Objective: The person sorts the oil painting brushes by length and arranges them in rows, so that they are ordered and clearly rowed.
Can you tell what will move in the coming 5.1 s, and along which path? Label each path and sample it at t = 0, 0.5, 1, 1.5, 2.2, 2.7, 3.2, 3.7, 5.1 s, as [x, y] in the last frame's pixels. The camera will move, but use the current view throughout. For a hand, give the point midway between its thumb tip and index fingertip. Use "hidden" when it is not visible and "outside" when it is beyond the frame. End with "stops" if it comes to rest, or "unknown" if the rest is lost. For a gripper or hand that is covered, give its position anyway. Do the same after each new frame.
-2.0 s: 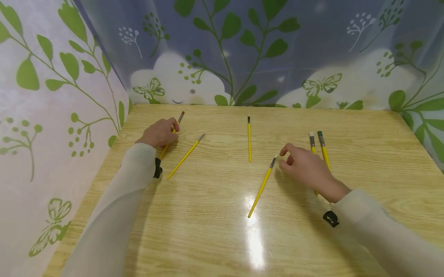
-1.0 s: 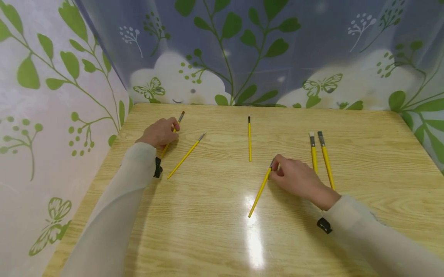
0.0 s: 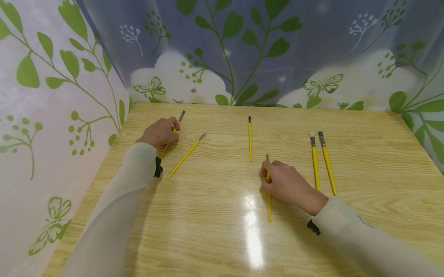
yellow paintbrush with small white bristles: [268, 187] [274, 185] [281, 173] [287, 171] [283, 180] stops
right hand: [263, 177] [266, 176] [272, 165] [279, 163] [275, 170] [275, 170] [275, 170] [275, 168] [252, 145]

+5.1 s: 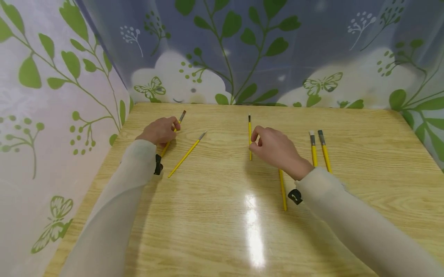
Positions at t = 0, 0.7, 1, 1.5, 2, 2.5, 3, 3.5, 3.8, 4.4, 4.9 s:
thin yellow paintbrush with pointed tip: [187, 155] [187, 155] [187, 155] [187, 155] [188, 155] [188, 155] [198, 157] [203, 158] [204, 153] [229, 135] [241, 130]
right hand: [252, 144] [224, 134] [215, 134] [197, 143] [186, 152] [185, 156] [196, 154] [198, 152] [201, 150] [224, 135] [237, 131]

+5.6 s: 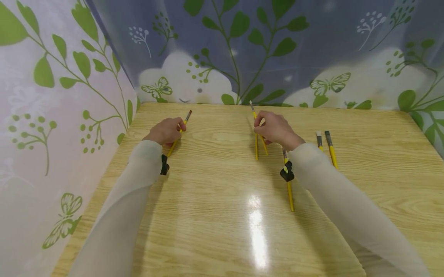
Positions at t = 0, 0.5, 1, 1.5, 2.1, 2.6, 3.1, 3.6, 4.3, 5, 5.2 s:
thin yellow paintbrush with pointed tip: [259, 128] [264, 129] [265, 132] [266, 136] stops
right hand: [254, 129] [258, 130] [260, 131] [261, 135] [260, 135] [262, 131] [267, 132] [272, 140] [279, 155] [278, 162] [279, 162]

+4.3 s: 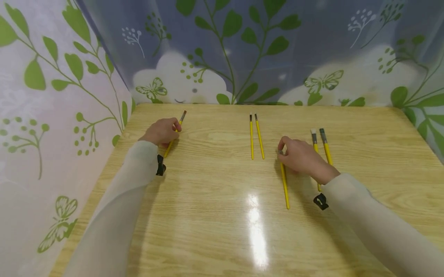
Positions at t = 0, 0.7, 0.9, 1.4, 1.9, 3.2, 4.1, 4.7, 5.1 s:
yellow paintbrush with brown bristles: [175, 135] [175, 135] [176, 136] [179, 136] [184, 139] [202, 155] [213, 158] stops
yellow paintbrush with small white bristles: [284, 175] [285, 175] [286, 175] [279, 162] [262, 155] [231, 159] [225, 161] stops
left hand: [180, 134] [182, 134] [183, 134] [185, 134] [191, 137] [207, 152] [218, 155] stops
right hand: [275, 153] [274, 160] [274, 160] [268, 149] [253, 142] [226, 145] stops

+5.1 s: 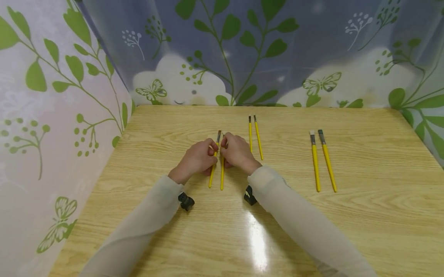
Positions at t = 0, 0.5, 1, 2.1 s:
right hand: [222, 147] [223, 147] [232, 142] unknown

